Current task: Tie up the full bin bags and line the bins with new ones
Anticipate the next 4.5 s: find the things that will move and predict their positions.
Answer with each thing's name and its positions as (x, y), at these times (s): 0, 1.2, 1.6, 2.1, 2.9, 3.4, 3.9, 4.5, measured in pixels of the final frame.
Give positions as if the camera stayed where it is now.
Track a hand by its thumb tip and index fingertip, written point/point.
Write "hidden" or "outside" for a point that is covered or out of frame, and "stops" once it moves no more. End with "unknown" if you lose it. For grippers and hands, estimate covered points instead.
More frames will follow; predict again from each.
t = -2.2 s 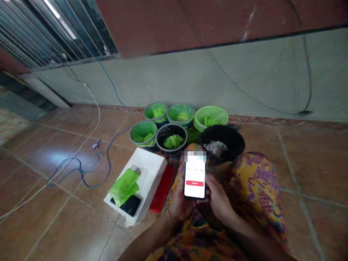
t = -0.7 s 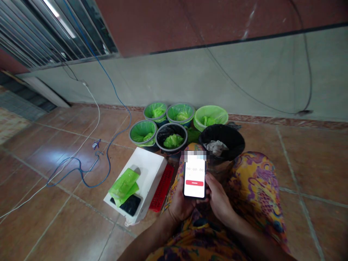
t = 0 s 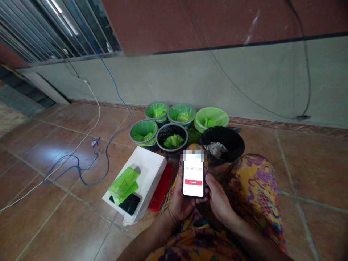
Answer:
smartphone with lit screen: (193, 175) (151, 171) (150, 171) (154, 170) (158, 171) (159, 170) (156, 171) (151, 169)
left hand: (181, 175)/(201, 177) (145, 177)/(157, 170) (144, 177)/(156, 170) (146, 175)/(160, 170) (150, 175)/(163, 171) (151, 175)/(165, 171) (150, 176)/(162, 170) (146, 174)/(156, 169)
right hand: (204, 176)/(198, 175) (158, 162)/(158, 171) (160, 162)/(158, 169) (166, 161)/(161, 169) (173, 162)/(164, 170) (175, 162)/(166, 170) (168, 164)/(164, 171) (159, 167)/(159, 174)

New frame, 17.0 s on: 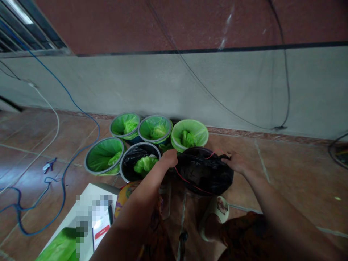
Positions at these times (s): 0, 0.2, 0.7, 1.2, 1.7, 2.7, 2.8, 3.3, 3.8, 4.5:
black bin bag with red drawstring: (203, 171) (202, 170) (201, 169) (205, 169) (203, 168) (208, 165) (208, 165) (204, 168) stops
left hand: (173, 159)/(177, 155) (172, 157)/(175, 154) (171, 157)/(174, 153) (199, 180)/(202, 176) (201, 194)/(200, 195) (204, 171)/(206, 171) (202, 162)/(203, 163) (208, 146)/(211, 150) (200, 157)/(202, 153) (194, 147)/(199, 153)
right hand: (222, 159)/(224, 154) (220, 155)/(219, 155) (227, 146)/(225, 148) (226, 144)/(225, 148) (224, 144)/(224, 147) (227, 137)/(225, 141) (225, 137)/(223, 140) (201, 156)/(201, 155) (209, 141)/(208, 142) (213, 145)/(214, 148)

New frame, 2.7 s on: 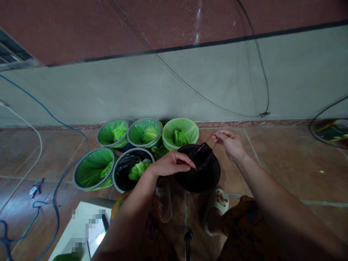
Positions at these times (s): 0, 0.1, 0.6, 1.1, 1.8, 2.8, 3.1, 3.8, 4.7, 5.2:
left hand: (195, 172)/(197, 171) (191, 163)/(193, 163) (195, 146)/(199, 149) (191, 156)/(193, 152) (185, 147)/(191, 152) (190, 150)/(197, 156) (192, 158)/(196, 157) (190, 158)/(191, 157) (185, 159)/(186, 162) (189, 150)/(187, 155)
right hand: (214, 133)/(213, 136) (212, 133)/(211, 136) (190, 157)/(191, 154) (196, 140)/(196, 141) (201, 143)/(202, 146) (199, 155)/(199, 159) (206, 162)/(200, 162) (194, 160)/(190, 162) (201, 148)/(197, 150) (195, 149)/(196, 151)

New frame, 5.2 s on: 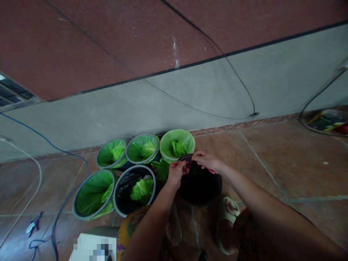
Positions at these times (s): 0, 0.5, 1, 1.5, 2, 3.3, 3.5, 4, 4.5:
left hand: (186, 161)/(185, 167) (194, 167)/(194, 168) (186, 163)/(188, 166) (188, 163)/(192, 165) (187, 162)/(191, 164) (190, 173)/(187, 159) (191, 172)/(189, 158) (189, 171)/(190, 159) (190, 171)/(191, 168)
right hand: (192, 159)/(193, 161) (188, 159)/(190, 162) (192, 168)/(182, 160) (191, 171)/(185, 168) (188, 171)/(181, 166) (193, 173)/(192, 171) stops

